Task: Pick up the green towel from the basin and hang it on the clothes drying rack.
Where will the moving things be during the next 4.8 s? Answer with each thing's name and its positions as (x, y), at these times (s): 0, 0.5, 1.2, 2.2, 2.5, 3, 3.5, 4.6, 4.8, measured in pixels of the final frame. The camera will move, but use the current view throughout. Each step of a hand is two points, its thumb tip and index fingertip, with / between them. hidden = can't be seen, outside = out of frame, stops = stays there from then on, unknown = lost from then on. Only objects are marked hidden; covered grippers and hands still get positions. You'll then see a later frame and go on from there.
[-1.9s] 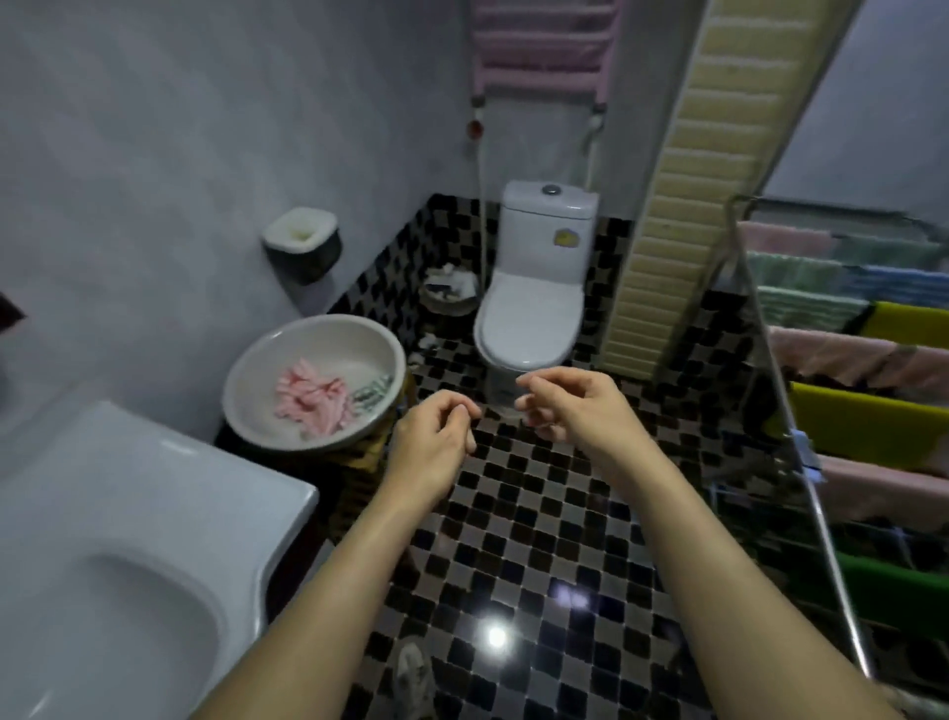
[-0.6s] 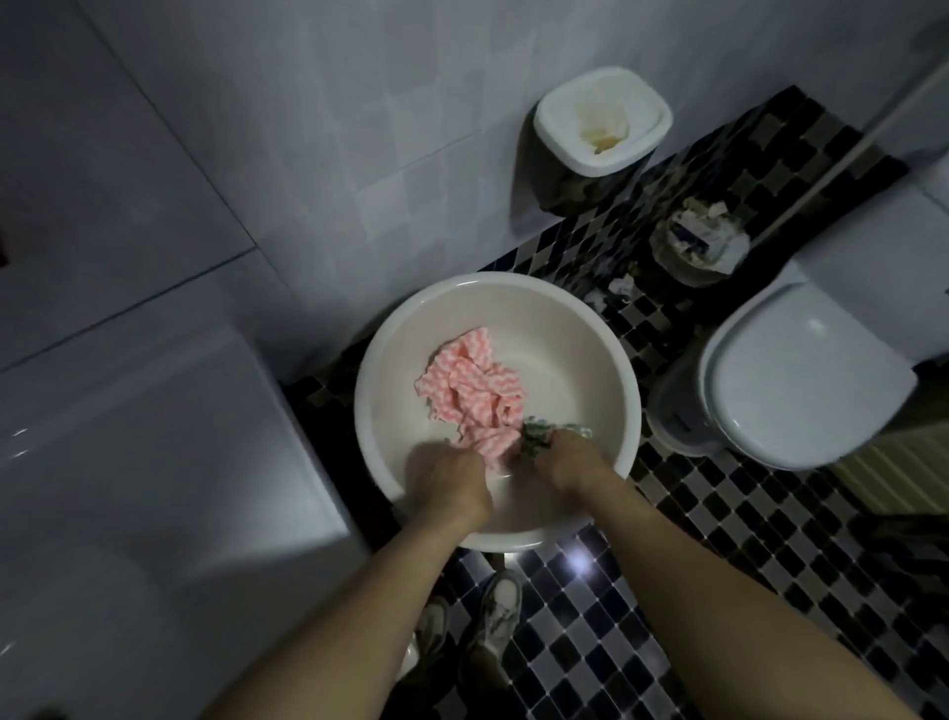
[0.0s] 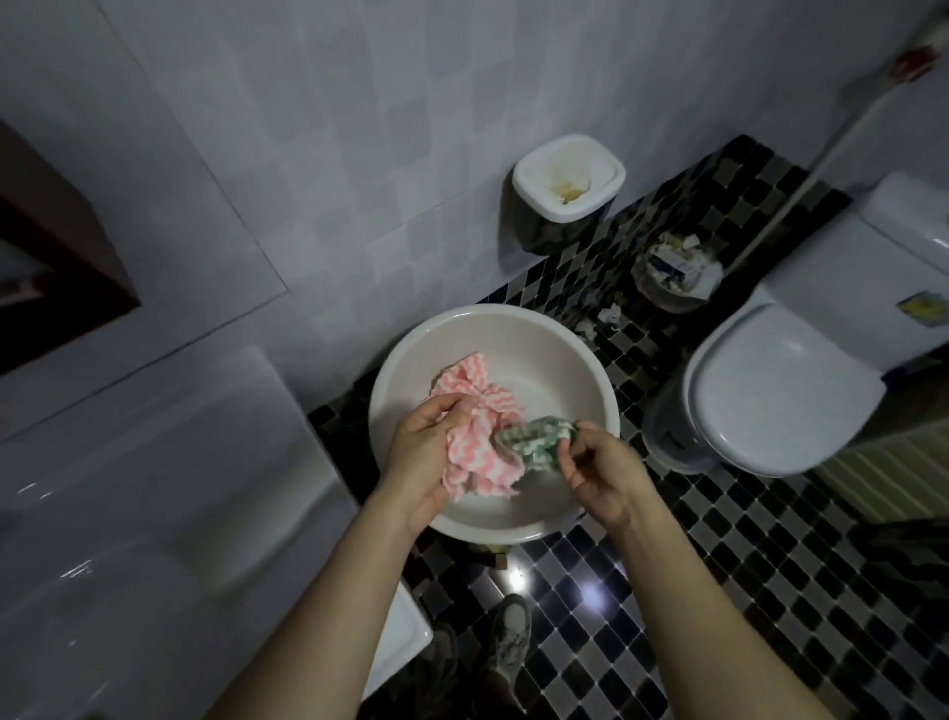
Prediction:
green and white striped towel: (537, 439) (498, 572) outside hidden hidden hidden hidden hidden hidden
pink and white striped towel: (479, 456) (470, 510) outside hidden hidden hidden hidden hidden hidden
left hand: (472, 407)/(478, 402) (484, 425)/(486, 405) outside unknown
right hand: (559, 452)/(571, 434) (492, 480)/(485, 488) outside unknown

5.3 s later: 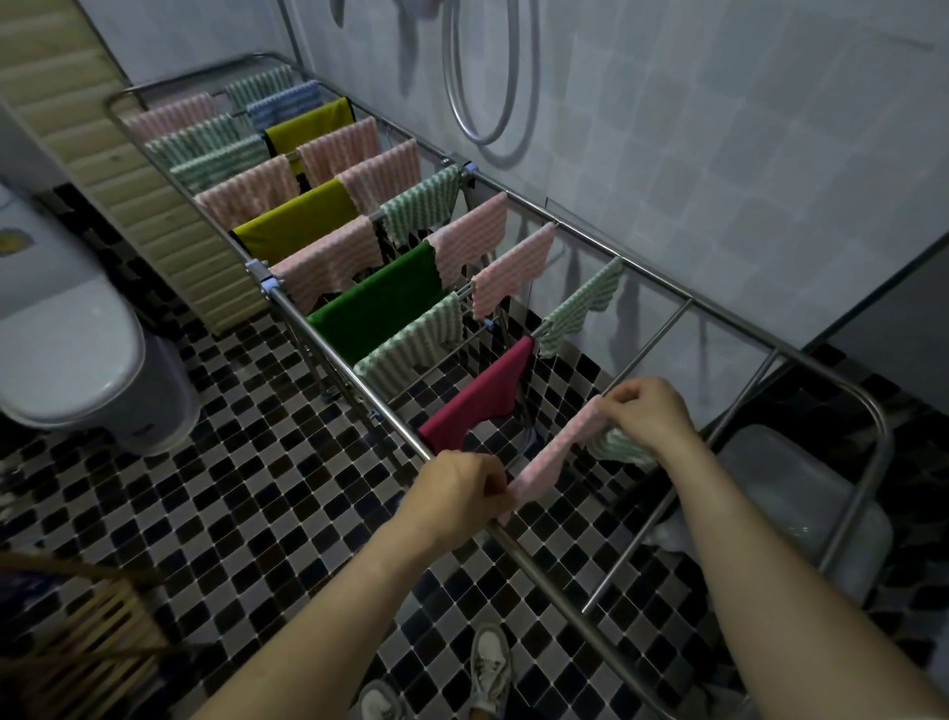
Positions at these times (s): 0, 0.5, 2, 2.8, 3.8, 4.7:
green and white striped towel: (620, 445) (629, 436) (613, 338) (626, 387) (633, 370) (665, 364)
left hand: (515, 491)/(509, 491) (512, 485)/(503, 493) (565, 283)/(571, 298) (617, 328)/(634, 299) (623, 352)/(625, 355) (518, 369)/(515, 360)
right hand: (596, 398)/(601, 403) (633, 400)/(617, 396) (688, 288)/(684, 283) (708, 341)/(698, 337) (688, 291)/(685, 308) (596, 309)/(591, 305)

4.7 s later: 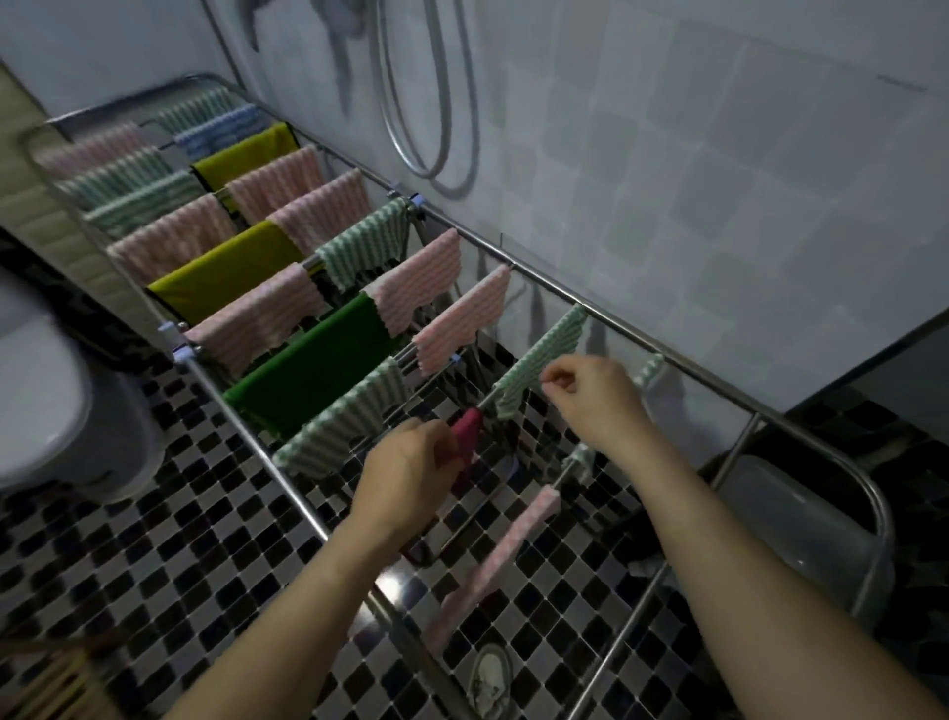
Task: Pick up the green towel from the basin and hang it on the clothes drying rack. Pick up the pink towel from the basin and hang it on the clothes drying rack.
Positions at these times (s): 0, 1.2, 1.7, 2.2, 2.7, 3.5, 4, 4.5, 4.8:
left hand: (458, 457)/(454, 446) outside outside outside outside outside outside outside outside
right hand: (546, 381)/(541, 374) (37, 429)/(34, 447) outside outside outside outside outside outside outside

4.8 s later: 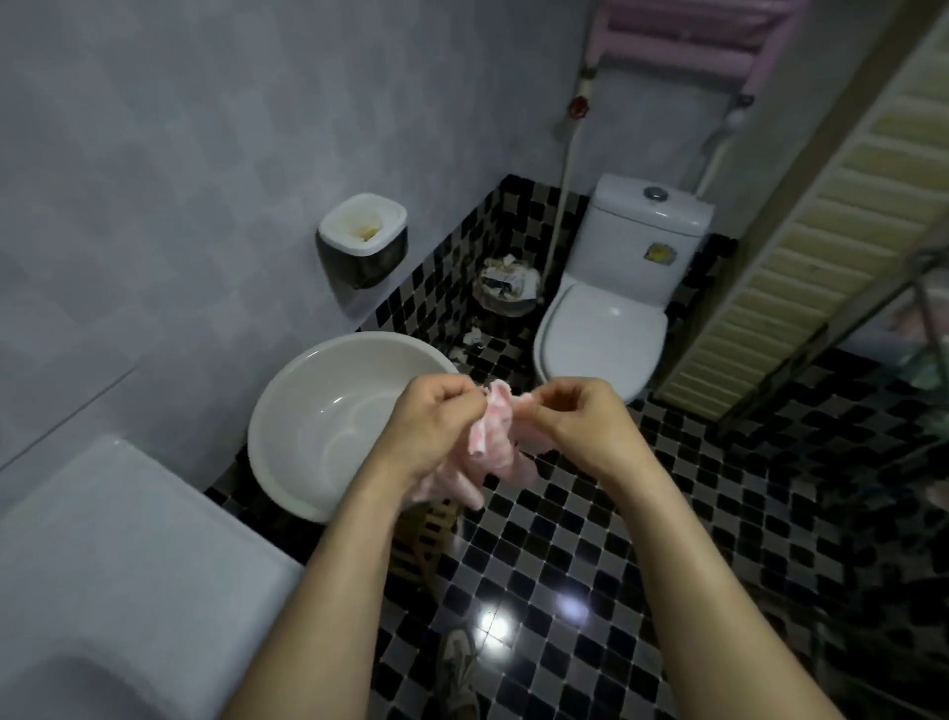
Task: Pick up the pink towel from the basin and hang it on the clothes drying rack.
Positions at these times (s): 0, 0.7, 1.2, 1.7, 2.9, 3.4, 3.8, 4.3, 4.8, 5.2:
pink and white striped towel: (467, 457) (701, 601) (829, 711) outside hidden hidden hidden hidden outside outside
pink and white striped towel: (522, 445) (811, 639) outside outside hidden hidden hidden hidden hidden hidden
left hand: (483, 405)/(476, 430) outside outside outside unknown
right hand: (516, 401)/(518, 408) outside/(947, 632) outside outside unknown

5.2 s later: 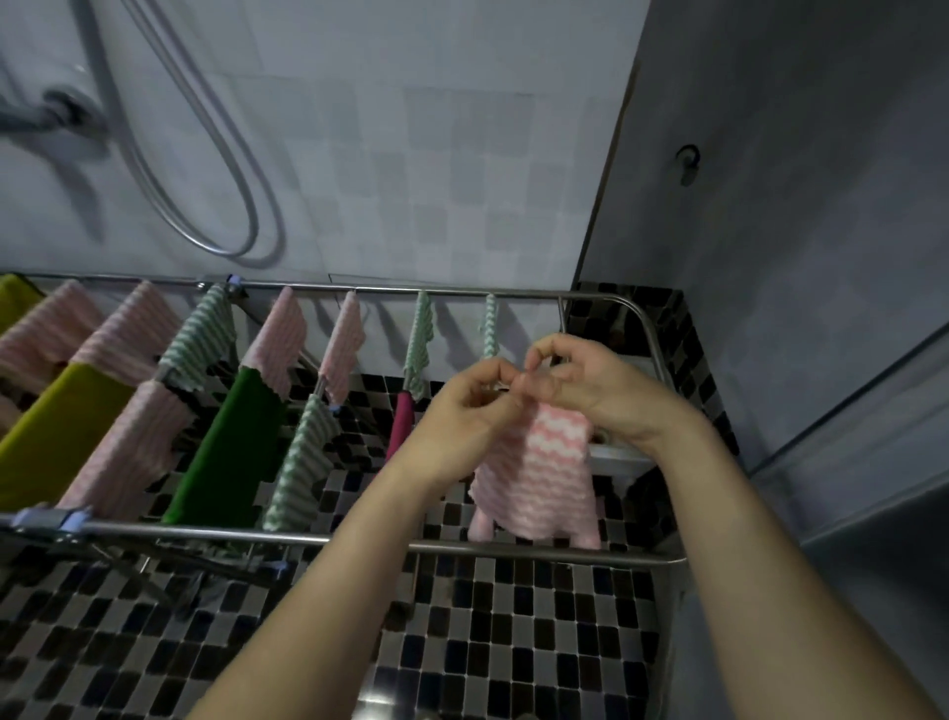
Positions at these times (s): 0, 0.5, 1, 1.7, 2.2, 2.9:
pink and white striped towel: (537, 468) (542, 366) (592, 264) (565, 353) (564, 336) (564, 330)
left hand: (534, 383)/(535, 401) (496, 327)/(493, 302) (532, 248)/(541, 239) (543, 373)/(540, 383) (565, 369)/(564, 374) (568, 363)/(563, 371)
right hand: (522, 379)/(520, 374) (594, 344)/(590, 334) (647, 232)/(652, 223) (589, 358)/(585, 360) (573, 310)/(568, 324) (558, 316)/(564, 322)

